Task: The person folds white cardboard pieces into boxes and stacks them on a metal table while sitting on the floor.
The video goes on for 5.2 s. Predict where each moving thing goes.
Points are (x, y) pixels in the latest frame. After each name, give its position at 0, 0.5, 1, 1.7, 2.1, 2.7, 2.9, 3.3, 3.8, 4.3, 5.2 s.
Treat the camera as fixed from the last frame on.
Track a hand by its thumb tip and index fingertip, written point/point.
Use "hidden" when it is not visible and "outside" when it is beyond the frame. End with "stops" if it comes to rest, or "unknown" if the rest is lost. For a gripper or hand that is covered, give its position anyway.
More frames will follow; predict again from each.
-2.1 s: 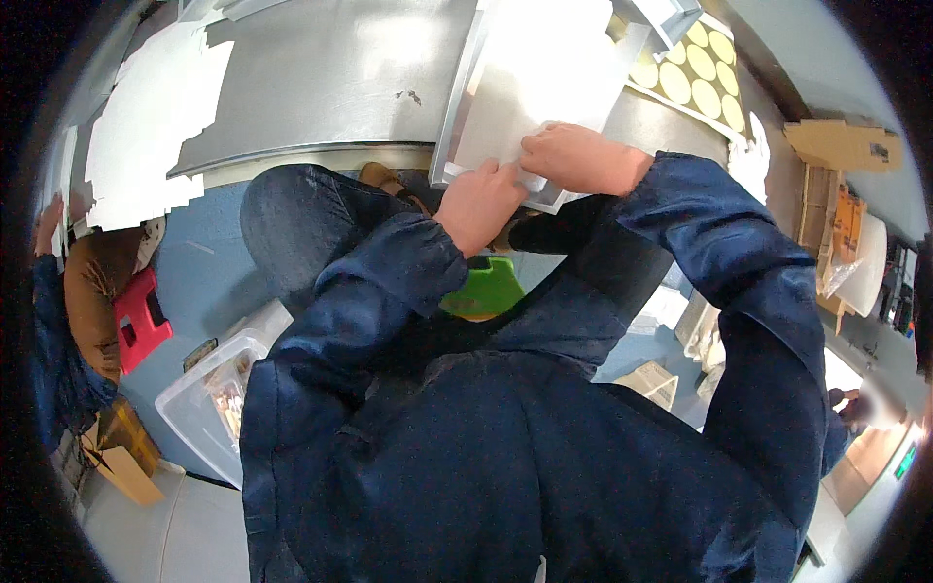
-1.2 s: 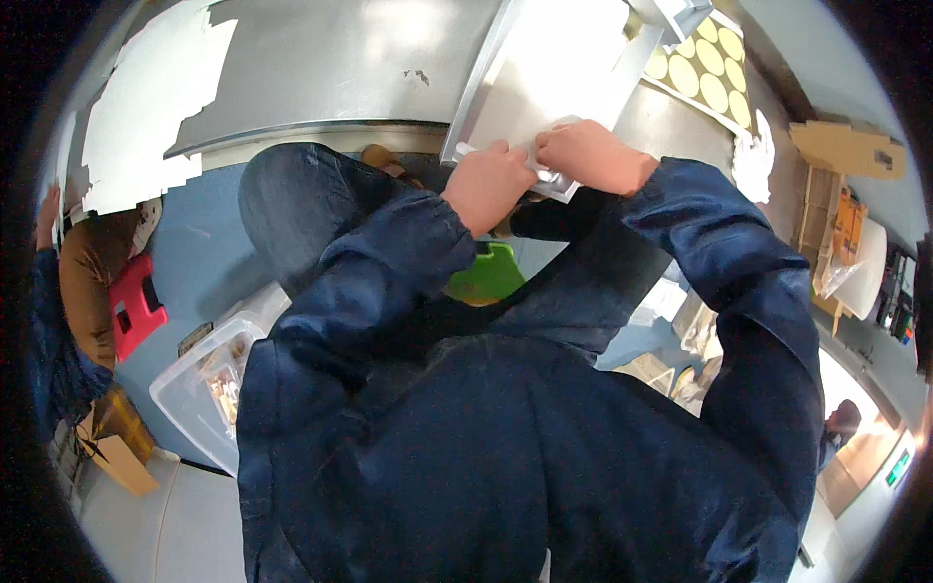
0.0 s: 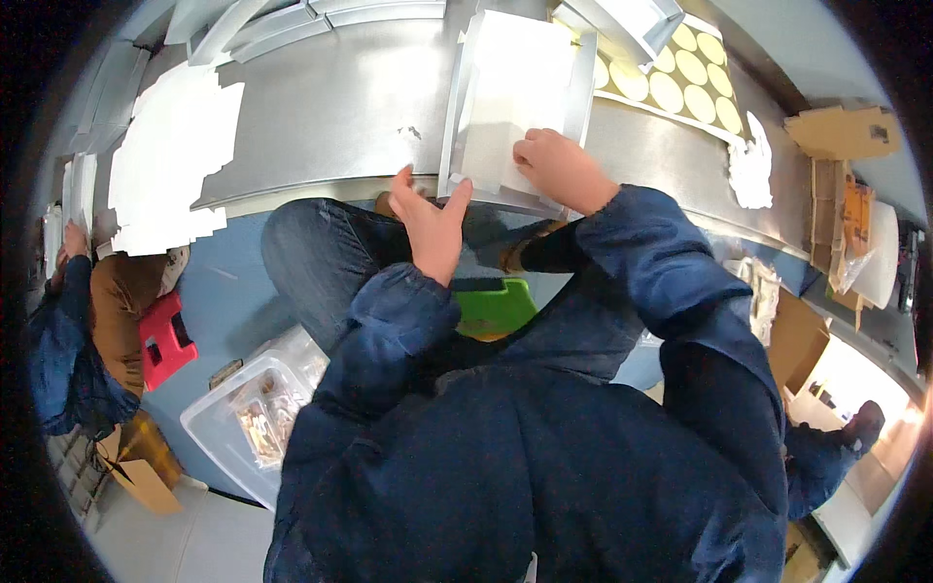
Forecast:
white and silver cardboard box: (516, 108) (495, 88) (514, 101) (507, 92) (498, 95) (492, 104) (497, 105) (494, 100) (506, 164) (489, 176) (478, 176)
left hand: (466, 192)/(424, 167) (437, 199)/(421, 175) (435, 202)/(424, 180) (440, 189)/(424, 174) (440, 201)/(443, 184) (444, 187)/(437, 179) (449, 182)/(440, 176) (456, 99)/(418, 91) (488, 100)/(497, 95) (448, 93)/(446, 89) (442, 91)/(445, 83)
right hand: (520, 163)/(518, 156) (457, 105)/(458, 87) (444, 176)/(446, 177) (434, 175)/(443, 171) (459, 178)/(471, 169) (548, 167)/(564, 158) (536, 167)/(559, 156) (543, 99)/(562, 98) (541, 121)/(556, 101) (540, 135)/(543, 132) (510, 121)/(510, 116)

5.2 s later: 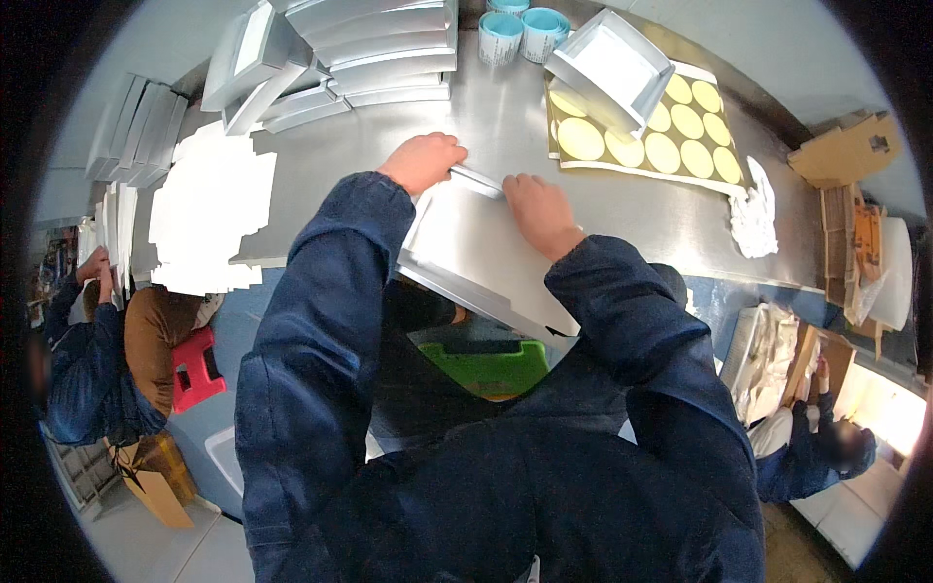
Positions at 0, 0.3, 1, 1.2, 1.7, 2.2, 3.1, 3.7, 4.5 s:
white and silver cardboard box: (487, 251) (482, 245) (494, 236) (492, 226) (513, 226) (515, 214) (499, 225) (492, 243) (495, 216)
left hand: (452, 171)/(455, 163) (454, 172)/(458, 170) (445, 169)/(449, 149) (396, 245)/(406, 207) (425, 266)/(432, 262) (430, 264)/(436, 245) (400, 176)/(397, 172) (420, 165)/(416, 131) (429, 257)/(441, 248)
right hand: (514, 198)/(514, 193) (492, 183)/(492, 180) (491, 178)/(490, 171) (487, 168)/(486, 167) (468, 281)/(467, 268) (546, 277)/(547, 275) (401, 172)/(400, 168) (451, 144)/(455, 138) (556, 277)/(545, 269)

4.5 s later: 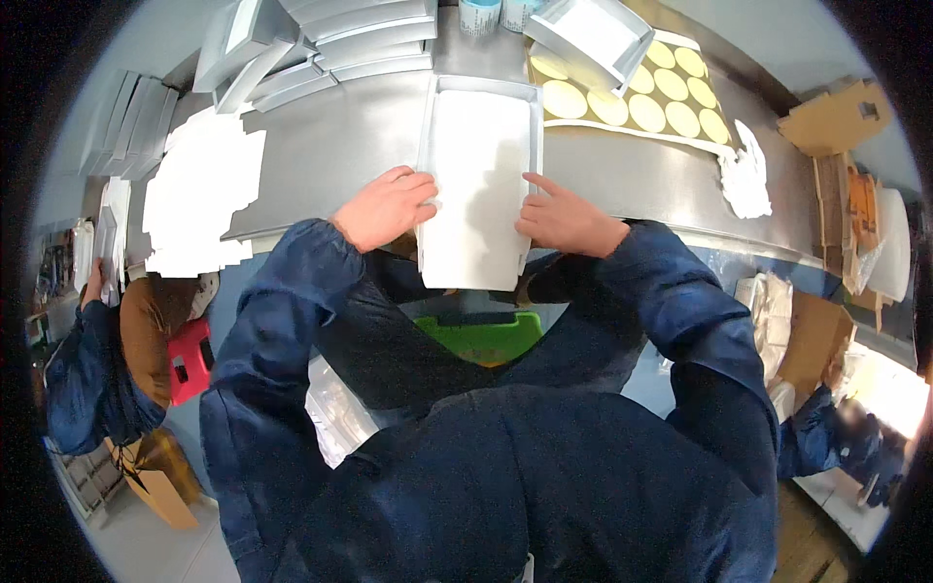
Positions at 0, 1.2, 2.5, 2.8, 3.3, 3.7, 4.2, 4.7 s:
white and silver cardboard box: (480, 175) (478, 158) (476, 162) (475, 165) (485, 167) (486, 158) stops
left hand: (415, 217)/(427, 209) (462, 197)/(449, 197) (463, 199)/(455, 203) (455, 205)/(452, 204) (415, 244)/(427, 217) (438, 248)/(444, 222) (435, 235)/(440, 224) (432, 238)/(445, 216)
right hand: (545, 235)/(534, 227) (503, 196)/(513, 199) (495, 204)/(502, 203) (496, 206)/(504, 206) (564, 208)/(552, 180) (549, 242)/(541, 207) (546, 239)/(540, 221) (551, 228)/(533, 198)

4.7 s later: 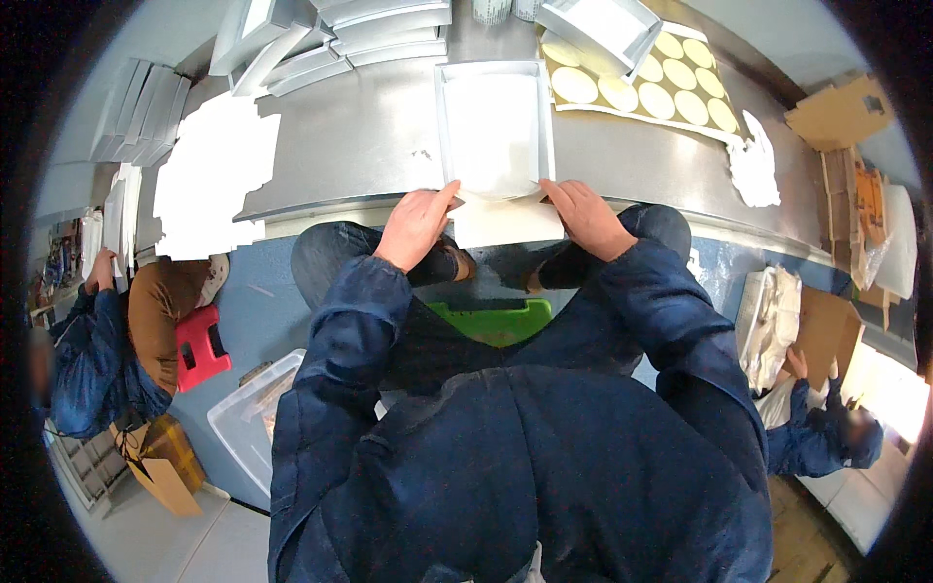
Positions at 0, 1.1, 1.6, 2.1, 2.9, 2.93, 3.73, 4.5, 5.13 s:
white and silver cardboard box: (496, 138) (500, 128) (497, 135) (504, 135) (526, 148) (526, 147) (540, 156) (542, 155) (529, 145)
left hand: (444, 218)/(457, 195) (473, 202)/(491, 179) (469, 205)/(476, 201) (503, 217)/(509, 208) (509, 227)/(514, 223) (509, 226)/(513, 223) (519, 229)/(530, 226) (520, 226)/(531, 223) (482, 198)/(460, 195)
right hand: (561, 210)/(544, 180) (539, 198)/(535, 181) (535, 203)/(538, 197) (539, 210)/(540, 206) (545, 199)/(543, 197) (545, 198)/(544, 196) (554, 209)/(553, 208) (548, 216)/(548, 211) (506, 150)/(502, 141)

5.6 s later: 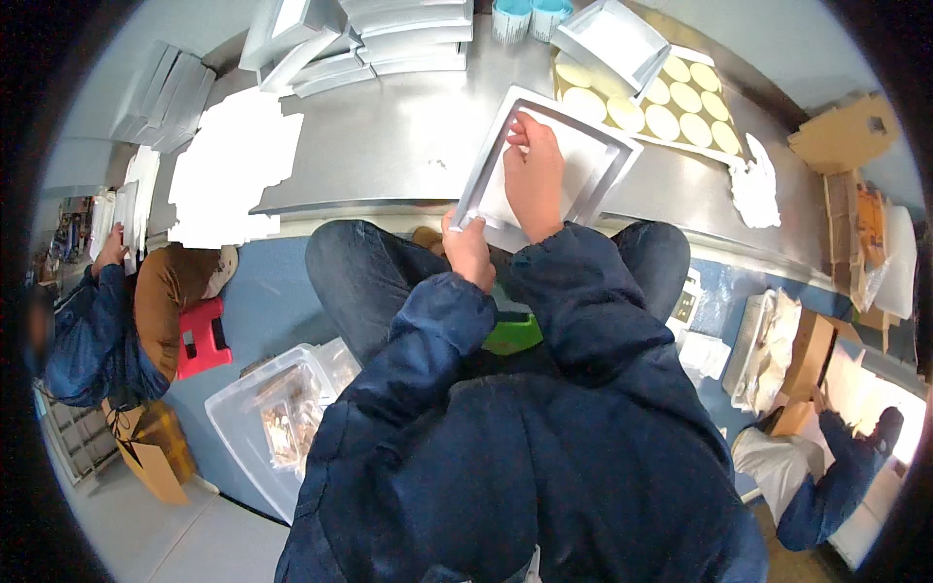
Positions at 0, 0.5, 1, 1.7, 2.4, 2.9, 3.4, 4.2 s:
white and silver cardboard box: (548, 172) (540, 164) (556, 175) (524, 188) (542, 192) (542, 191) (551, 191) (551, 195)
left hand: (480, 217)/(468, 207) (482, 219)/(469, 200) (484, 217)/(470, 208) (485, 232)/(480, 221) (506, 244)/(497, 234) (501, 231)/(499, 220) (503, 231)/(498, 224) (498, 240)/(497, 234)
right hand: (517, 148)/(520, 117) (493, 208)/(494, 186) (502, 211)/(506, 191) (493, 196)/(497, 182) (509, 177)/(503, 162) (501, 237)/(499, 218) (504, 231)/(505, 218) (497, 228)/(500, 222)

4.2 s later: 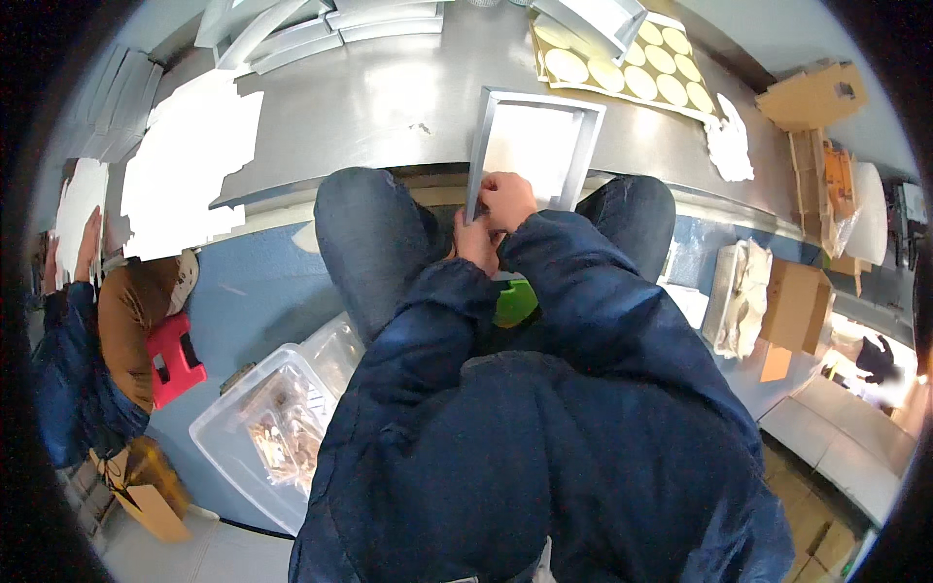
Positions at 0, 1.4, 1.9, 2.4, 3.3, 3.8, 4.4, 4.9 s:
white and silver cardboard box: (534, 156) (497, 121) (508, 99) (504, 102) (502, 111) (510, 106) (508, 105) (500, 103)
left hand: (481, 205)/(479, 199) (462, 192)/(443, 173) (470, 170)/(482, 157) (468, 173)/(472, 166) (477, 186)/(479, 173) (447, 153)/(420, 134) (464, 155)/(470, 168) (474, 162)/(474, 169)
right hand: (479, 193)/(481, 187) (483, 195)/(483, 188) (512, 173)/(505, 158) (527, 167)/(527, 161) (506, 187)/(510, 172) (510, 170)/(518, 161) (481, 172)/(488, 171) (553, 113)/(568, 112)

